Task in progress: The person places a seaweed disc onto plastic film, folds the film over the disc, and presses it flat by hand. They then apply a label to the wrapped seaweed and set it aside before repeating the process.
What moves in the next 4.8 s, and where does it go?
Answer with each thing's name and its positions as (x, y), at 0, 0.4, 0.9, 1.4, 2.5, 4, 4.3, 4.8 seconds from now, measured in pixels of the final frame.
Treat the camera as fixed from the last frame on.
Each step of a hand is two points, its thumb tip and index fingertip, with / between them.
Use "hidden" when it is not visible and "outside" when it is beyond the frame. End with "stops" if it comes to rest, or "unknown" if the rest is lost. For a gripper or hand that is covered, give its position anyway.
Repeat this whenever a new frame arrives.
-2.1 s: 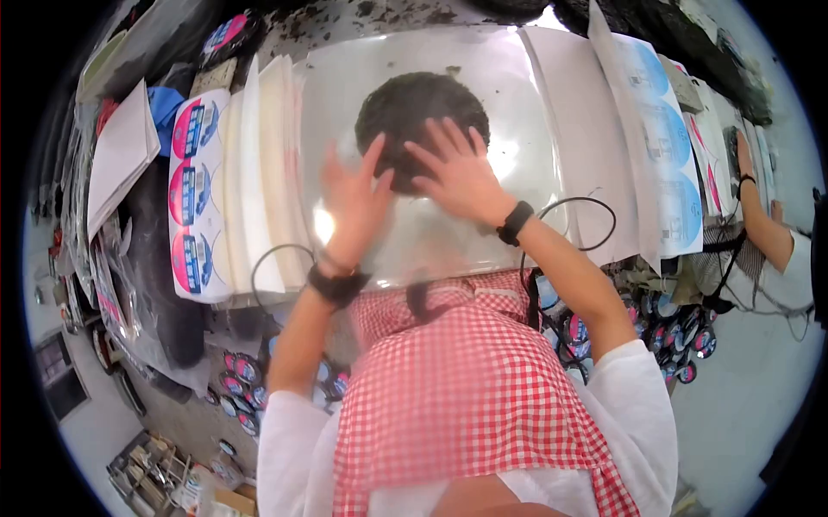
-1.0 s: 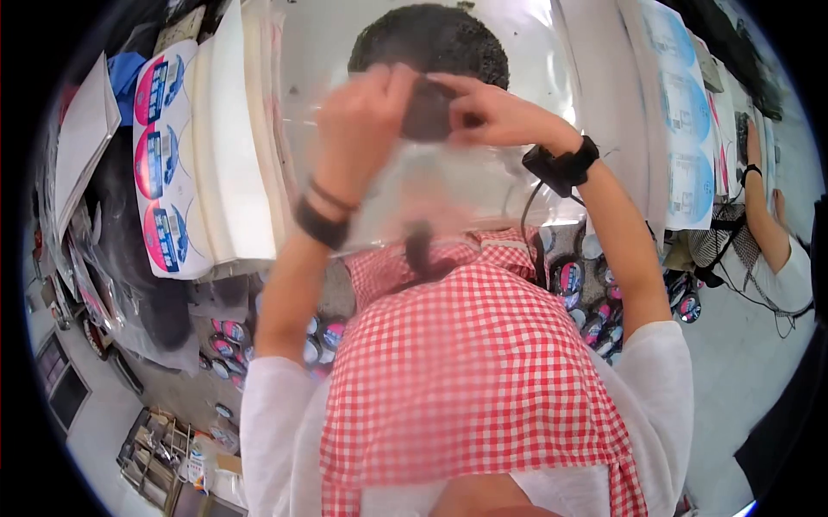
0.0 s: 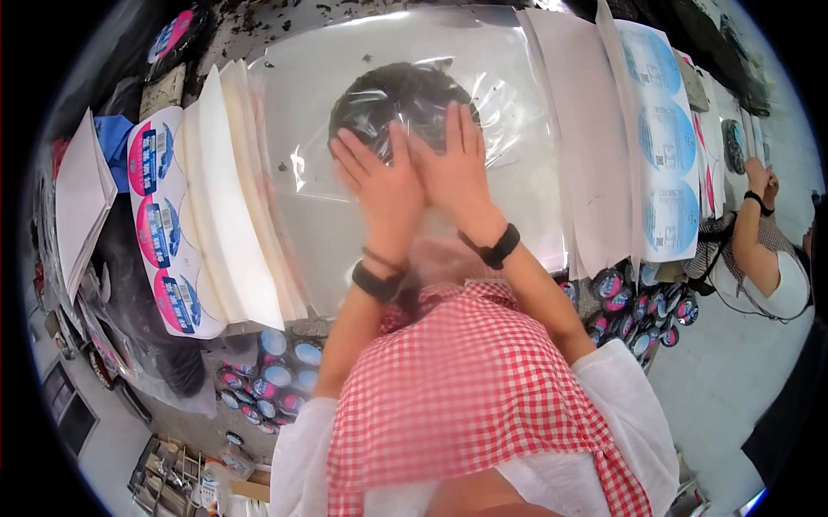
round light blue label: (671, 220) (671, 220) (671, 220) (671, 220) (671, 220) (738, 273) (626, 145) (407, 119)
left hand: (406, 159)/(394, 123) (402, 152)/(406, 128) (392, 142)/(386, 121) (396, 132)/(394, 94) (424, 119)/(418, 107) (421, 117)/(410, 90) (419, 119)/(405, 96) (402, 127)/(396, 101)
right hand: (430, 145)/(431, 107) (416, 147)/(423, 122) (408, 141)/(421, 96) (411, 133)/(415, 102) (441, 135)/(451, 95) (716, 284)/(716, 287) (588, 194)/(592, 164) (442, 167)/(426, 125)

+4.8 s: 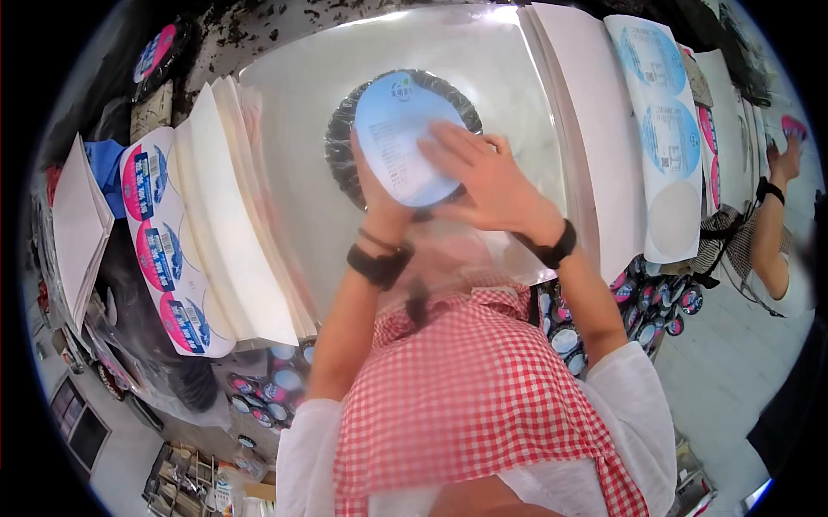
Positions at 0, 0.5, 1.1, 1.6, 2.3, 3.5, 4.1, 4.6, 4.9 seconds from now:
round dark seaweed disc: (402, 142) (401, 144) (403, 149) (404, 150) (404, 157) (398, 158) (420, 139) stops
clear plastic film sheet: (402, 142) (401, 144) (403, 149) (404, 150) (404, 157) (398, 158) (420, 139) stops
round pink and blue label: (185, 323) (185, 323) (185, 323) (185, 323) (185, 323) (181, 318) (128, 454) (407, 135) (414, 132)
left hand: (403, 142)/(394, 113) (335, 144)/(335, 105) (355, 176)/(325, 146) (221, 228)/(206, 227) (214, 315)/(204, 314) (200, 317)/(193, 313) (149, 432)/(139, 427) (409, 186)/(425, 152) (441, 169)/(437, 123)
right hand: (446, 184)/(427, 141) (369, 142)/(365, 100) (454, 170)/(482, 122) (414, 212)/(402, 166) (411, 192)/(401, 143) (406, 190)/(396, 142) (481, 152)/(497, 110) (466, 159)/(479, 117) (468, 160)/(477, 119)

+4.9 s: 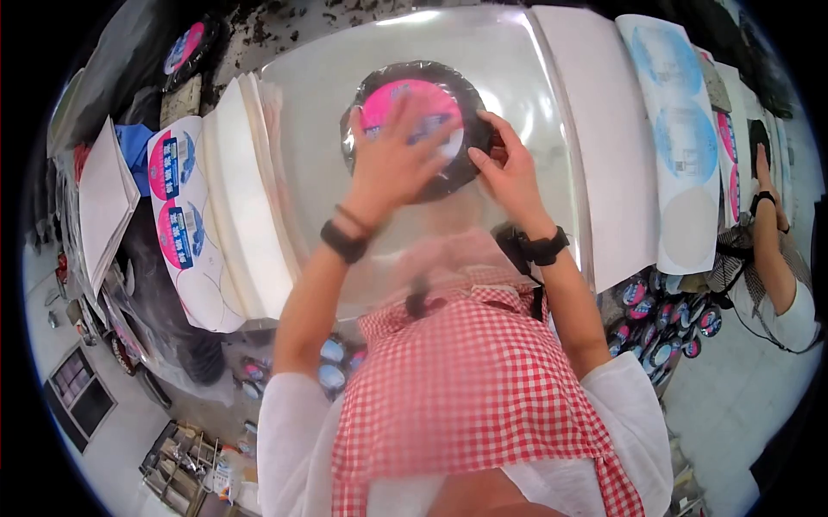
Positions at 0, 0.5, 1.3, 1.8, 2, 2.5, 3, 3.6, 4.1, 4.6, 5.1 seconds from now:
round dark seaweed disc: hidden hidden outside (466, 219) (427, 177) (425, 150) (423, 151) (420, 157) (417, 152) (415, 163) (420, 148)
clear plastic film sheet: hidden (426, 154) (426, 154) (426, 154) (426, 154) (426, 154) (426, 154) (426, 154) (429, 160) (425, 150) (425, 128)
left hand: (439, 163)/(436, 119) (151, 397)/(125, 384) (432, 157)/(431, 116) (414, 236)/(402, 187) (390, 190)/(358, 146) (388, 152)/(349, 119) (392, 149)/(343, 123) (383, 271)/(386, 242) (369, 273)/(362, 270) (364, 209)/(367, 200) (424, 176)/(395, 146)
right hand: (468, 156)/(478, 116) (587, 30)/(579, 17) (653, 9)/(649, 10) (538, 207)/(531, 178) (493, 158)/(497, 133) (476, 131)/(492, 123) (714, 314)/(738, 305) (422, 203)/(409, 170) (415, 193)/(405, 160) (436, 220)/(438, 206) (460, 207)/(478, 174)

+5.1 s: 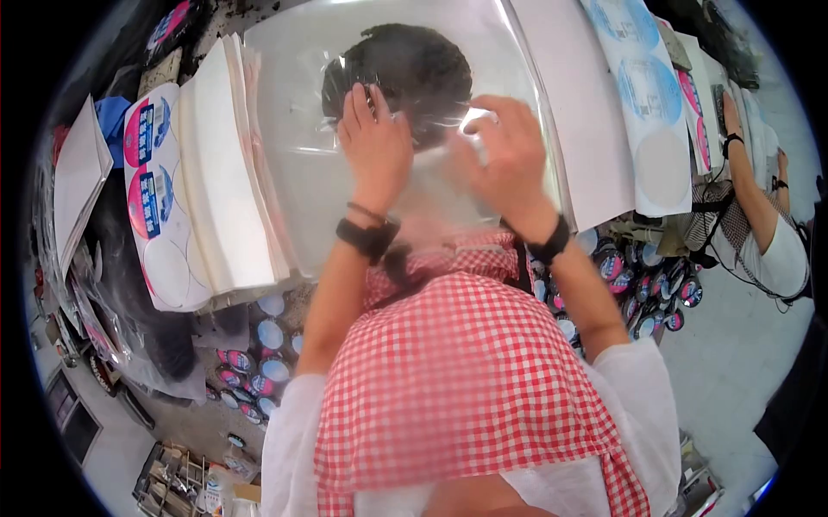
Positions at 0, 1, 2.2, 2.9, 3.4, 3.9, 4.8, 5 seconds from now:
clear plastic film sheet: (397, 93) (393, 96) (399, 112) (371, 114) (366, 104) (372, 102) (389, 110) (408, 109)
round light blue label: (649, 90) (649, 90) (649, 90) (649, 90) (648, 95) (713, 116) (391, 74) (403, 78)
left hand: (401, 115)/(373, 88) (395, 100)/(385, 80) (406, 84)/(377, 45) (420, 82)/(422, 56) (417, 74)/(415, 57) (413, 73)/(393, 42) (415, 90)/(400, 68) (348, 68)/(375, 52)
right hand: (441, 128)/(457, 94) (399, 103)/(415, 75) (397, 88)/(386, 63) (422, 81)/(432, 50) (627, 105)/(631, 99) (687, 123)/(692, 116) (400, 75)/(402, 41) (385, 66)/(386, 36)

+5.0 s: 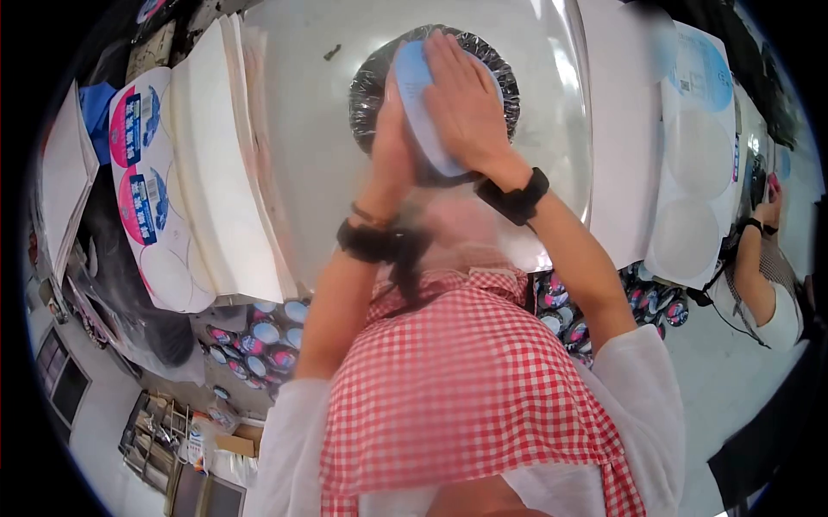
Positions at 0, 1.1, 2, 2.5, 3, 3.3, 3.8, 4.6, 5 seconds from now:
round dark seaweed disc: (435, 105) (442, 125) (444, 112) (465, 104) (464, 102) (455, 96) (74, 378) hidden hidden
clear plastic film sheet: (435, 105) (442, 125) (444, 112) (465, 104) (464, 102) (455, 96) (74, 378) hidden hidden
round light blue label: (446, 109) hidden hidden hidden hidden hidden (72, 399) hidden hidden
round pink and blue label: (144, 204) (144, 204) (140, 205) (86, 299) (446, 85) (460, 92) hidden hidden hidden
left hand: (378, 84)/(413, 60) (170, 200)/(168, 200) (165, 198)/(152, 197) (102, 322)/(102, 323) (420, 144)/(454, 105) (474, 157)/(497, 110) (203, 194)/(201, 147) (652, 168)/(700, 157) (656, 166)/(704, 158)
right hand: (425, 89)/(431, 45) (446, 194)/(432, 158) (435, 163)/(437, 105) (545, 140)/(571, 105) (504, 126)/(528, 83) (508, 126)/(528, 83) (607, 135)/(637, 99) (699, 163)/(701, 141) (708, 117)/(704, 76)

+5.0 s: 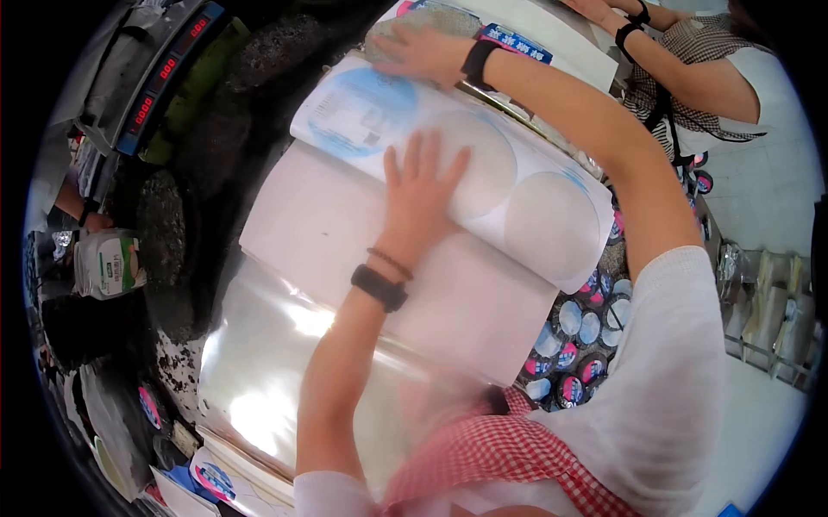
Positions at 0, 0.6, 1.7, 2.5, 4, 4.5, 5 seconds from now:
round dark seaweed disc: hidden hidden (172, 306) (133, 323) (319, 416) (311, 415) (321, 421)
flat grey stone block: (420, 32) (399, 30) (414, 39) stops
left hand: (456, 224)/(469, 148) (459, 216)/(471, 142) (205, 268)/(150, 251) (148, 359)/(115, 345) (305, 445)/(286, 441) (297, 444)/(273, 440) (349, 472)/(322, 462)
right hand: (444, 75)/(381, 67) (424, 51)/(404, 19) (744, 103)/(737, 95) (735, 207)/(733, 205) (325, 401)/(318, 371) (326, 407)/(311, 373) (401, 395)/(382, 372)

